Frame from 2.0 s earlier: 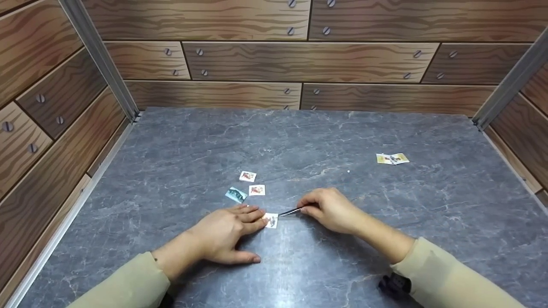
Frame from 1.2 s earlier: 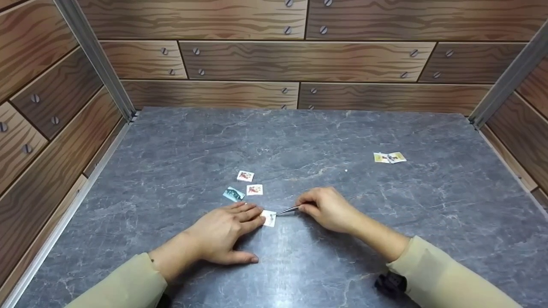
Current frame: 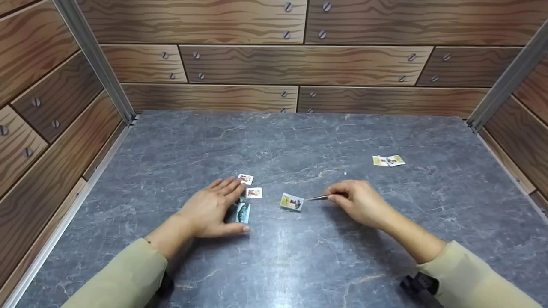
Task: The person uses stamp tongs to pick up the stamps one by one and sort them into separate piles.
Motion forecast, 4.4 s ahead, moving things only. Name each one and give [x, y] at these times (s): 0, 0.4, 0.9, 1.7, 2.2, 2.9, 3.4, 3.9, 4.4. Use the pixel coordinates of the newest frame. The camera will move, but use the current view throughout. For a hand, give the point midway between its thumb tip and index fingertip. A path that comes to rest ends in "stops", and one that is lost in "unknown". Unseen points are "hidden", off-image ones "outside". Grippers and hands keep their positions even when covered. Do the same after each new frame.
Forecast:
metal stamp tongs: [319, 198] [325, 196] [339, 191] [379, 176] [401, 166] [424, 161] stops
yellow and white stamp: [292, 202] [298, 199] [311, 193] [349, 174] [370, 163] [393, 156] [400, 157] stops
right hand: [333, 201] [340, 199] [353, 194] [392, 180] [414, 171] [435, 164] stops

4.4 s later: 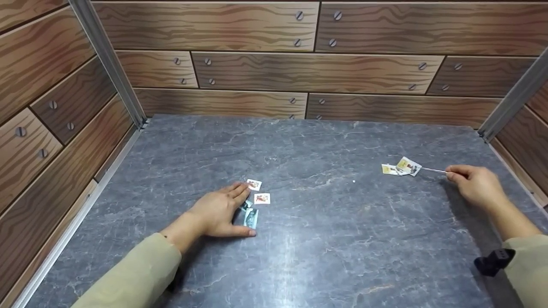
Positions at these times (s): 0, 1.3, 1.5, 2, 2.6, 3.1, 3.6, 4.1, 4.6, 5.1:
metal stamp tongs: [437, 171] [446, 171] [451, 171] [434, 161] [385, 150] [343, 158] [309, 168] [285, 177] [278, 180] [279, 181]
right hand: [450, 174] [461, 175] [465, 174] [448, 164] [401, 155] [357, 161] [324, 171] [300, 180] [293, 182] [293, 183]

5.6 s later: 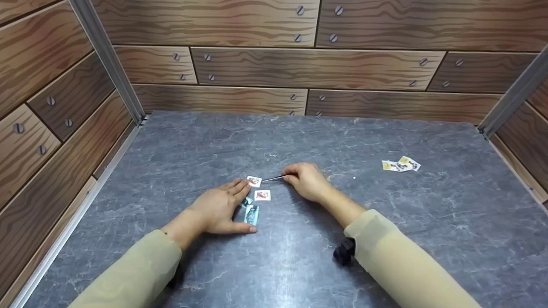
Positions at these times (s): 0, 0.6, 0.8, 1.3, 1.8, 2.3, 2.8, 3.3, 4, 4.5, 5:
metal stamp tongs: [275, 178] [274, 176] [274, 177] [274, 177] [276, 175] [293, 171] [313, 172] [345, 176] [396, 179] [414, 181] [419, 183]
red and white stamp: [254, 181] [254, 181] [254, 181] [254, 181] [255, 179] [272, 174] [291, 176] [322, 181] [372, 183] [389, 184] [395, 187]
right hand: [290, 180] [288, 179] [290, 179] [290, 180] [292, 179] [309, 176] [329, 176] [361, 177] [411, 180] [427, 182] [432, 184]

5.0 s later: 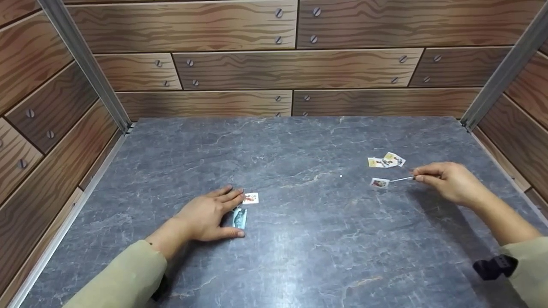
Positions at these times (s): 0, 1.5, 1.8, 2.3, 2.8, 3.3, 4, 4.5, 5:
metal stamp tongs: [404, 178] [427, 192] [425, 191] [423, 192] [430, 185] [425, 173] [373, 163] [336, 166] [304, 176]
red and white stamp: [380, 183] [401, 198] [399, 197] stops
right hand: [417, 179] [438, 192] [437, 191] [434, 192] [440, 186] [438, 175] [387, 166] [350, 169] [318, 178]

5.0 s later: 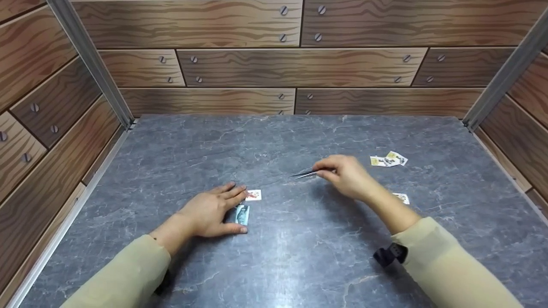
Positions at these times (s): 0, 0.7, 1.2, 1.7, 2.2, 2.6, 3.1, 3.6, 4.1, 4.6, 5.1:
metal stamp tongs: [307, 174] [277, 184] [276, 184] [274, 185] [273, 187] [273, 187] [273, 188] [275, 187] [286, 183] [301, 180] [317, 178]
red and white stamp: [253, 195] [253, 195] [253, 195] [253, 195] [253, 195] [253, 195] [253, 195] [254, 195] [265, 190] [279, 186] [294, 184]
right hand: [321, 176] [294, 184] [292, 185] [291, 185] [289, 187] [288, 187] [288, 188] [290, 187] [300, 185] [315, 181] [330, 179]

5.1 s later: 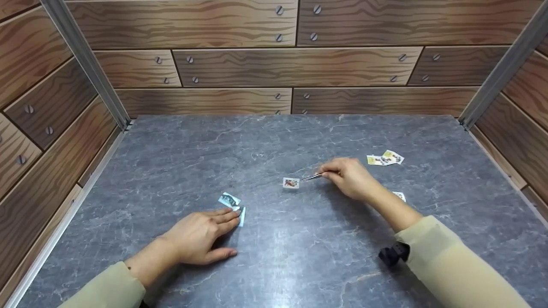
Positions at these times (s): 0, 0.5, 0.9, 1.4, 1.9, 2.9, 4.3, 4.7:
metal stamp tongs: [313, 177] [333, 175] [356, 175] [385, 176] [411, 180] [429, 187] [426, 191] [432, 192]
red and white stamp: [291, 183] [309, 182] [332, 179] [359, 180] [386, 185] [403, 191] [400, 193] [399, 194]
right hand: [327, 178] [347, 175] [369, 175] [397, 177] [425, 179] [441, 187] [439, 190] [444, 190]

